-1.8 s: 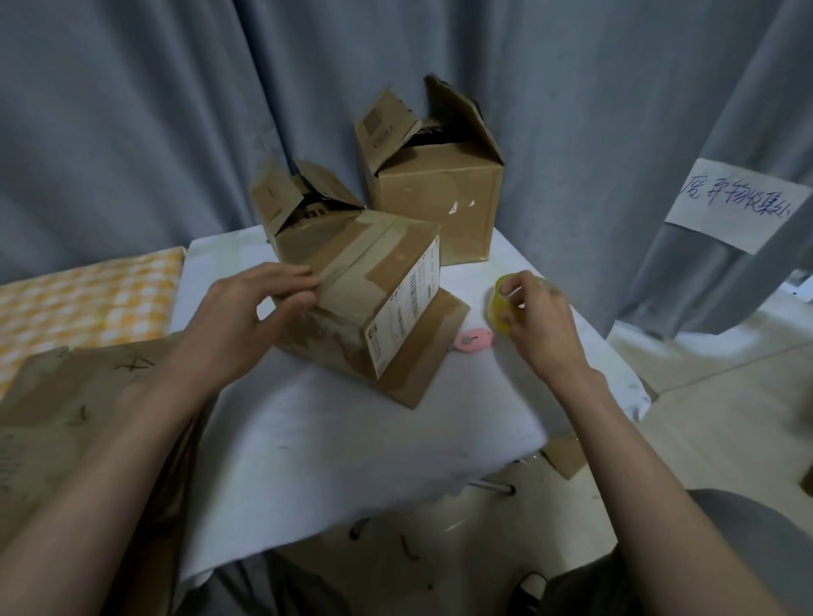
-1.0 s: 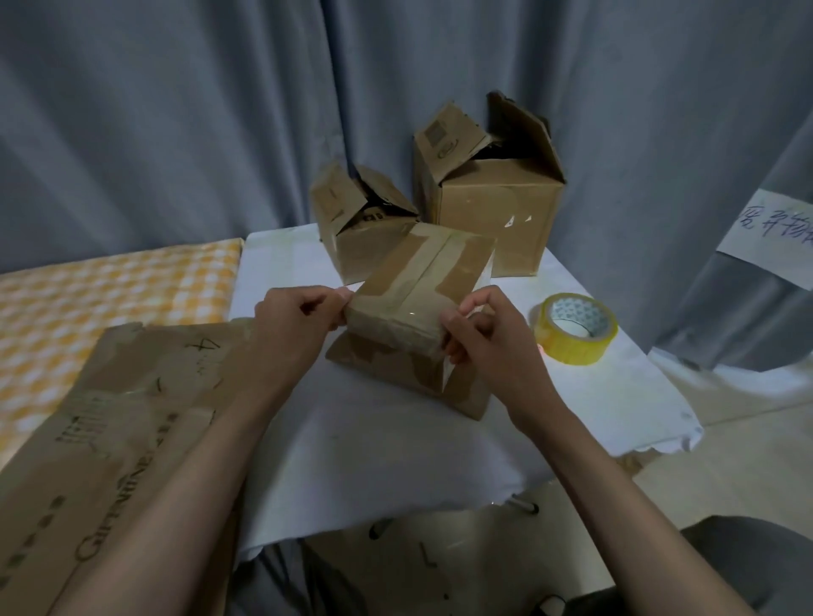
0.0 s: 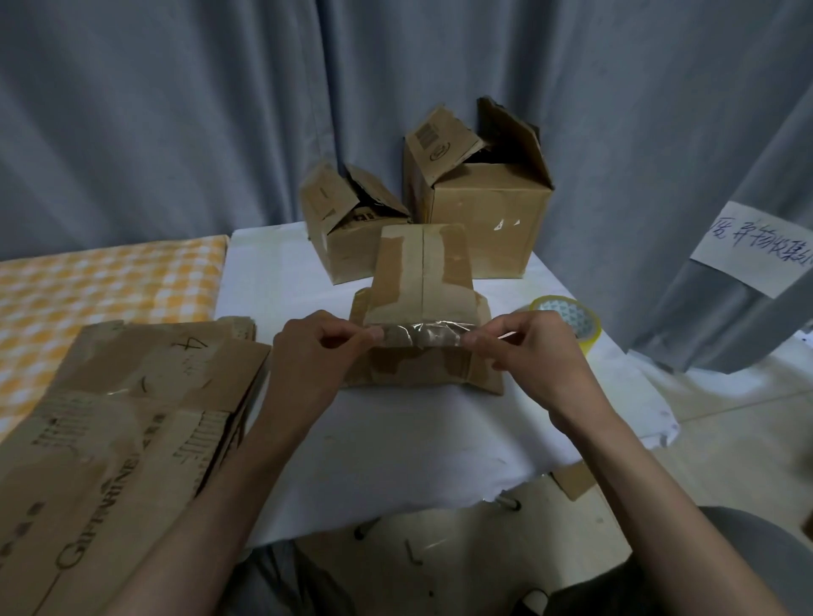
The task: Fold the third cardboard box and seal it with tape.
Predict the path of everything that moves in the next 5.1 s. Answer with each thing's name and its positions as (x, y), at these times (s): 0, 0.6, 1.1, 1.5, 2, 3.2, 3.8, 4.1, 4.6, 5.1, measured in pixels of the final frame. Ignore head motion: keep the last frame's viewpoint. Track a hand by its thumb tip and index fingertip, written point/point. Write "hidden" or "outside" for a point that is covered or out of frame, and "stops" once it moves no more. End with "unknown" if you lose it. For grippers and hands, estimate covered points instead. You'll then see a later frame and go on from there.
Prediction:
small cardboard box with shipping label: (423, 305) (427, 303) (425, 299) (428, 301) (427, 300) (414, 336) (399, 335) (397, 329) (393, 263) (397, 320)
left hand: (378, 327)/(374, 333) (395, 328)/(366, 325) (444, 336)/(438, 290) (410, 334)/(422, 286) (399, 336)/(401, 289) (446, 273)/(430, 235) (399, 252)/(371, 243) (350, 218)/(345, 238) (288, 240)/(294, 248) (300, 377)/(323, 380)
right hand: (463, 332)/(469, 344) (472, 334)/(501, 341) (446, 333)/(456, 311) (468, 337)/(457, 306) (469, 331)/(460, 304) (489, 330)/(487, 312) (493, 323)/(496, 350) (510, 286)/(493, 317) (497, 284)/(477, 257) (480, 349)/(481, 333)

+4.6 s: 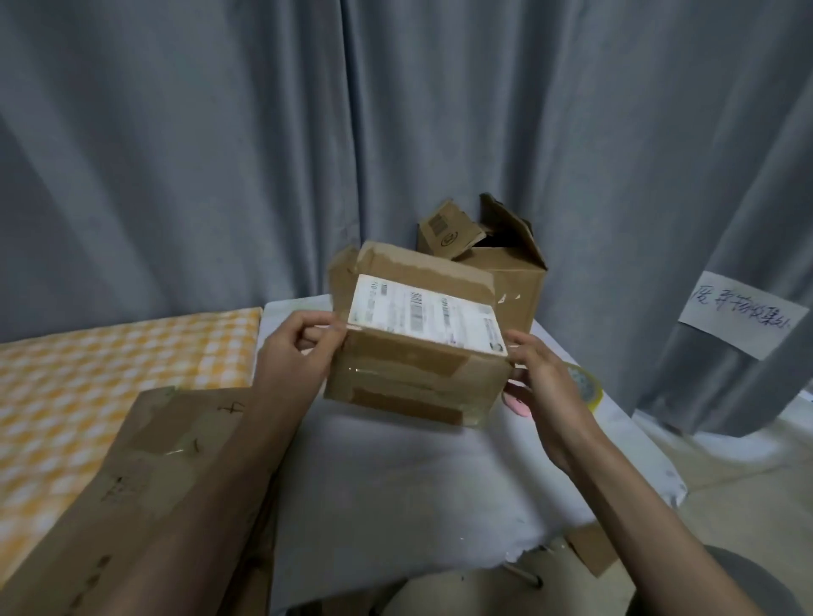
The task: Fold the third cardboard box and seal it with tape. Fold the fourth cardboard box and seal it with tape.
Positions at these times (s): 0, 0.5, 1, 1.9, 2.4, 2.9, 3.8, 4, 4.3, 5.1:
small cardboard box with shipping label: (419, 337) (419, 385) (416, 392) (410, 407) (304, 296) (311, 325) (303, 312) stops
Giftanine-printed cardboard box: (133, 495) (133, 495) (133, 495) (133, 495) (133, 495) (133, 495) (133, 495) (133, 495) (143, 593) (170, 580)
left hand: (339, 320)/(342, 326) (335, 437)/(357, 440) (358, 382)/(345, 367) (409, 447)/(376, 376) (291, 315)/(248, 263) (300, 325)/(283, 298) (259, 319)/(250, 298) (210, 375)/(199, 360) (127, 491)/(113, 468) (216, 588)/(171, 518)
right hand: (507, 354)/(489, 331) (494, 411)/(495, 396) (507, 358)/(500, 355) (431, 371)/(431, 362) (315, 257)/(318, 250) (325, 312)/(327, 302) (316, 306)/(315, 276) (295, 358)/(303, 329) (237, 462)/(249, 424) (274, 505)/(271, 480)

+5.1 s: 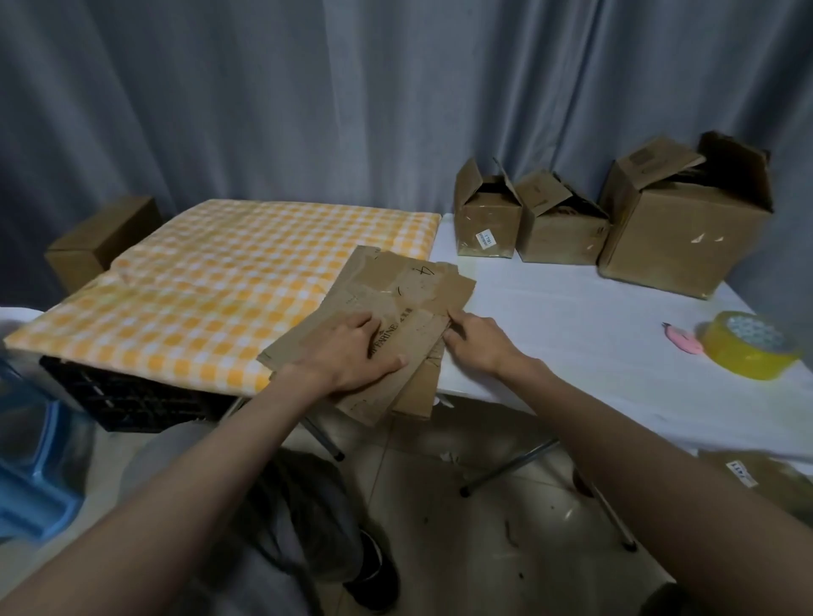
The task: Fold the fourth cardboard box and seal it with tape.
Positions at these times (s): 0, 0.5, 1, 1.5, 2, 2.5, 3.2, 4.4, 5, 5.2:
Giftanine-printed cardboard box: (387, 330) (399, 320) (378, 263) (518, 223) (580, 305) (574, 304) (554, 340) (560, 342) (566, 345) (573, 345)
left hand: (406, 356)/(378, 312) (422, 333)/(382, 343) (362, 210)/(347, 240) (467, 145)/(467, 181) (537, 237)/(536, 269) (531, 233)/(542, 257) (500, 282)/(513, 294) (579, 322)/(526, 252) (593, 293)/(527, 230) (616, 294)/(569, 240)
right hand: (448, 328)/(445, 317) (456, 300)/(441, 291) (414, 271)/(414, 266) (623, 190)/(620, 192) (682, 283)/(688, 286) (666, 285)/(662, 276) (634, 302)/(630, 302) (609, 282)/(600, 226) (605, 279)/(579, 268) (610, 280)/(580, 269)

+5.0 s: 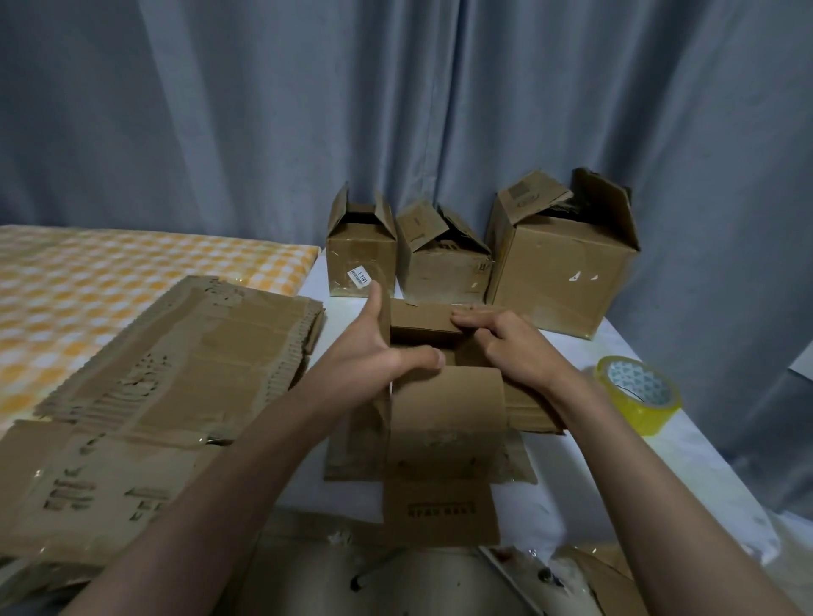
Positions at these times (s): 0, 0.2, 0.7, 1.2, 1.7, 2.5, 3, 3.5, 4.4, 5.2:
yellow roll of packing tape: (636, 394) (636, 394) (636, 394) (636, 394) (636, 394) (626, 382) (489, 283) (457, 313) (450, 323) (456, 310)
Giftanine-printed cardboard box: (442, 409) (449, 410) (451, 410) (436, 411) (449, 425) (450, 409) (452, 406) (442, 416) stops
left hand: (449, 357)/(378, 272) (476, 358)/(428, 285) (459, 388)/(434, 330) (422, 369)/(393, 323) (449, 432)/(456, 329) (454, 415)/(434, 326) (487, 408)/(445, 332) (434, 295)/(437, 262) (452, 310)/(451, 301) (393, 270)/(401, 272)
right hand: (477, 328)/(451, 314) (483, 329)/(452, 316) (511, 313)/(488, 311) (449, 348)/(453, 321) (460, 371)/(440, 332) (657, 399)/(639, 391) (511, 319)/(499, 302) (488, 344)/(475, 329) (478, 348)/(463, 330) (469, 354)/(477, 320)

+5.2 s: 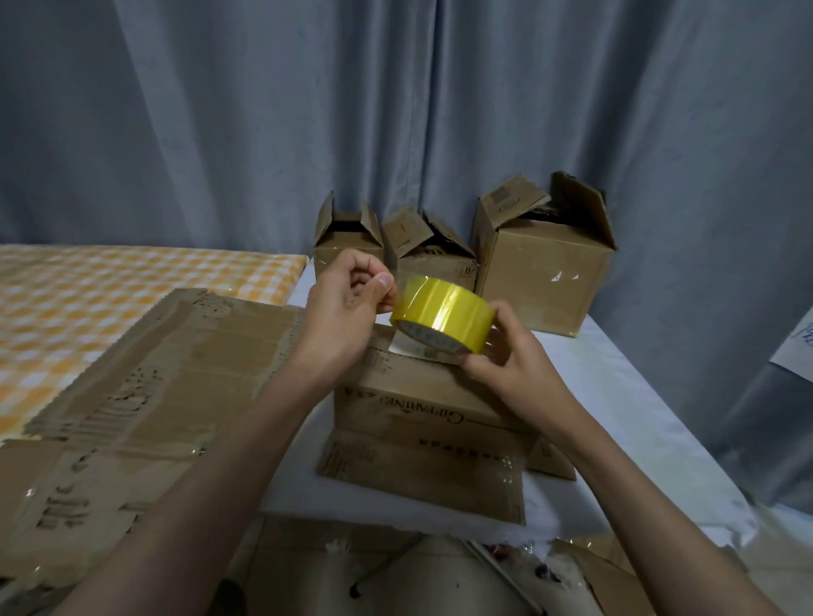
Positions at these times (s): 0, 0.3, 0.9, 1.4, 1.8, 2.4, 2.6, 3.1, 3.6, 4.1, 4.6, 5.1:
yellow roll of packing tape: (441, 314) (452, 319) (444, 335) (426, 326) (441, 332) (439, 330) (443, 331) (440, 332) (542, 349) (547, 351) (620, 409) (542, 420)
Giftanine-printed cardboard box: (434, 417) (434, 417) (434, 417) (434, 417) (434, 417) (430, 418) (429, 421) (431, 423) (443, 417) (443, 416) (443, 415) (406, 388)
left hand: (379, 277)/(386, 279) (401, 302)/(389, 291) (360, 315)/(359, 299) (354, 328)/(345, 321) (331, 339)/(326, 334) (344, 336)/(346, 317) (395, 364)/(382, 316) (399, 371)/(405, 338) (413, 384)/(426, 333) (480, 404)/(452, 333) (480, 409)/(453, 334) (401, 391)/(431, 328)
right hand: (455, 356)/(462, 323) (464, 342)/(471, 313) (464, 348)/(466, 322) (452, 348)/(452, 312) (462, 341)/(462, 304) (456, 352)/(459, 315) (460, 344)/(464, 320) (454, 356)/(463, 328) (548, 354)/(549, 323) (555, 367)/(550, 346) (622, 398)/(608, 377) (516, 422)/(524, 394)

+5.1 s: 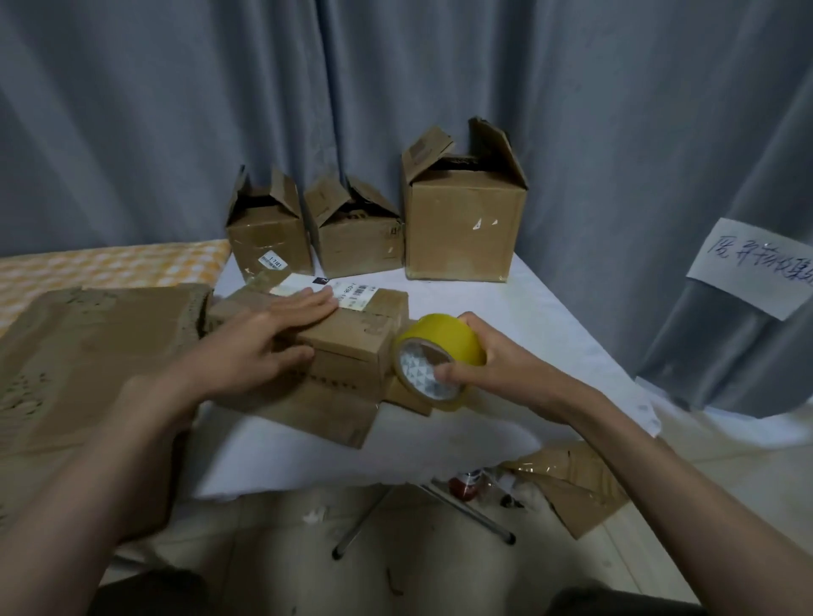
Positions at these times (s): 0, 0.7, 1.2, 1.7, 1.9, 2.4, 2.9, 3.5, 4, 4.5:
yellow roll of packing tape: (438, 361) (462, 358) (462, 356) (464, 357) (462, 357) (462, 361) (462, 355) (463, 362) (460, 363) (485, 361)
small pink box cutter: hidden hidden (484, 320) (441, 278) (427, 297) (419, 313) (446, 298) (509, 350) hidden hidden
left hand: (319, 358)/(341, 292) (442, 327)/(378, 309) (441, 325)/(380, 312) (444, 326)/(379, 308) (446, 323)/(378, 308) (443, 322)/(378, 312) (445, 322)/(376, 308) (444, 321)/(378, 309) (409, 307)/(373, 293) (411, 332)/(376, 291)
right hand: (431, 369)/(441, 341) (465, 307)/(451, 339) (474, 325)/(487, 329) (447, 283)/(437, 279) (431, 302)/(421, 303) (420, 318)/(409, 313) (449, 302)/(438, 300) (409, 313)/(412, 325) (417, 323)/(419, 331) (465, 310)/(457, 317)

